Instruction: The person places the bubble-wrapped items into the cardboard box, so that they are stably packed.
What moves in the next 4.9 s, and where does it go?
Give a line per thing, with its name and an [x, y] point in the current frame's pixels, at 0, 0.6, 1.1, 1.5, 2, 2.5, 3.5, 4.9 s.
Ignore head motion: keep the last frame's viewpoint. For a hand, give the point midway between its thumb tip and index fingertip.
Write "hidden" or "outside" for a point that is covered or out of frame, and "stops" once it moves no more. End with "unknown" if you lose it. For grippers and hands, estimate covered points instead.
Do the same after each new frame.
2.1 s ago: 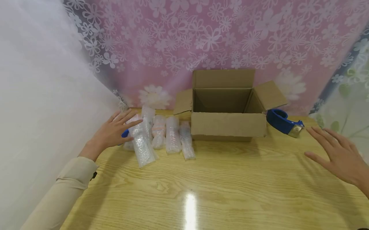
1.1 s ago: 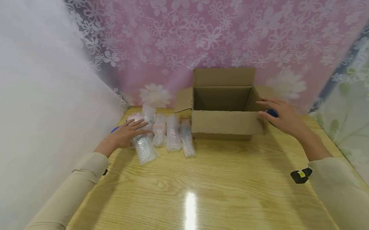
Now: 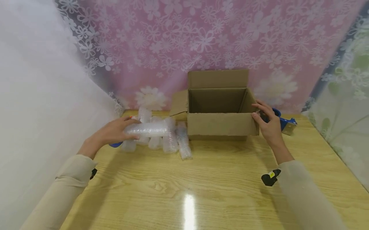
wide silvery bubble-wrapped item: [146, 130] [162, 103] [193, 98] [213, 97] [229, 105] [230, 107] hidden hidden
left hand: [145, 129] [158, 106] [189, 100] [208, 99] [226, 104] [226, 107] [202, 107] [135, 125]

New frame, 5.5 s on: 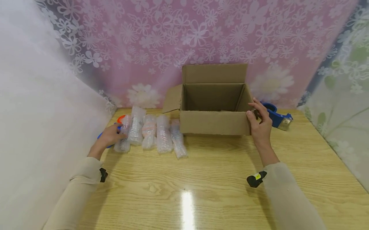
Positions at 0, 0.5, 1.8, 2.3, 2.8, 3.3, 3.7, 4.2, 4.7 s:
slim pink and blue bubble-wrapped item: [123, 134] [123, 133] [139, 103] [165, 94] [195, 90] [210, 98] [217, 104] [218, 106] hidden
left hand: [129, 129] [128, 129] [138, 107] [161, 98] [189, 94] [204, 99] [212, 103] stops

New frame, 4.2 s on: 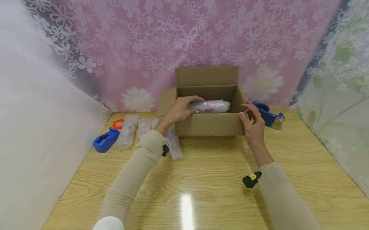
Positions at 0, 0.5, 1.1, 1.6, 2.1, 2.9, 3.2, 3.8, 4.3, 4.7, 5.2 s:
white bubble-wrapped item with grey spot: [127, 132] [127, 132] [127, 132] [127, 132] [127, 132] [127, 132] [127, 132] [130, 129] [128, 125] [130, 108] [153, 95]
left hand: [206, 107] [206, 106] [191, 101] [168, 99] [147, 106] [135, 122] [134, 126] [135, 132] [132, 127] [132, 113] [151, 102]

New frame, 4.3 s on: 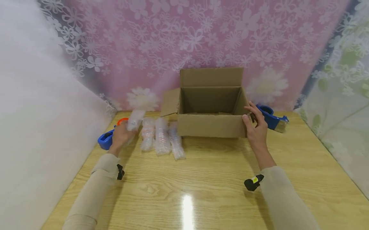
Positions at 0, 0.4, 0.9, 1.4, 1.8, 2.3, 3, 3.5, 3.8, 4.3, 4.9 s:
white bubble-wrapped item with grey spot: [133, 123] [136, 106] [158, 95] [189, 92] [204, 95] [216, 100] [218, 109] [211, 111] stops
left hand: [137, 126] [137, 112] [155, 102] [181, 98] [195, 99] [208, 101] [211, 105] [209, 103] [197, 101] [169, 102] [152, 120]

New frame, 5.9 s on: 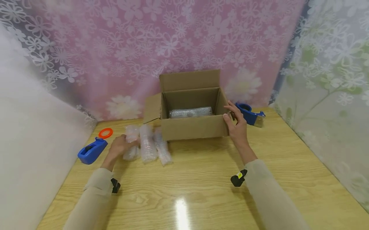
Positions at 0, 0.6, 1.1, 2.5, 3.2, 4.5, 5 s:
pink hourglass-shaped bubble-wrapped item: [132, 142] [128, 141] [121, 124] [185, 98] [196, 107] [186, 113] [186, 113]
left hand: [137, 139] [133, 139] [125, 123] [183, 101] [194, 107] [166, 103] [140, 108]

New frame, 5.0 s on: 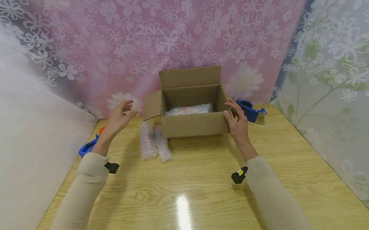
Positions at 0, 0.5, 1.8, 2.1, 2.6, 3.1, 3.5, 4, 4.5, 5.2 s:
thick cylindrical bubble-wrapped item: [148, 141] [148, 141] [145, 141] [135, 138] [120, 115] [137, 94] [159, 89] [184, 89] [196, 97] [194, 106]
left hand: [140, 106] [139, 125] [148, 136] [139, 134] [123, 114] [138, 96] [158, 91] [182, 91] [195, 98] [193, 98]

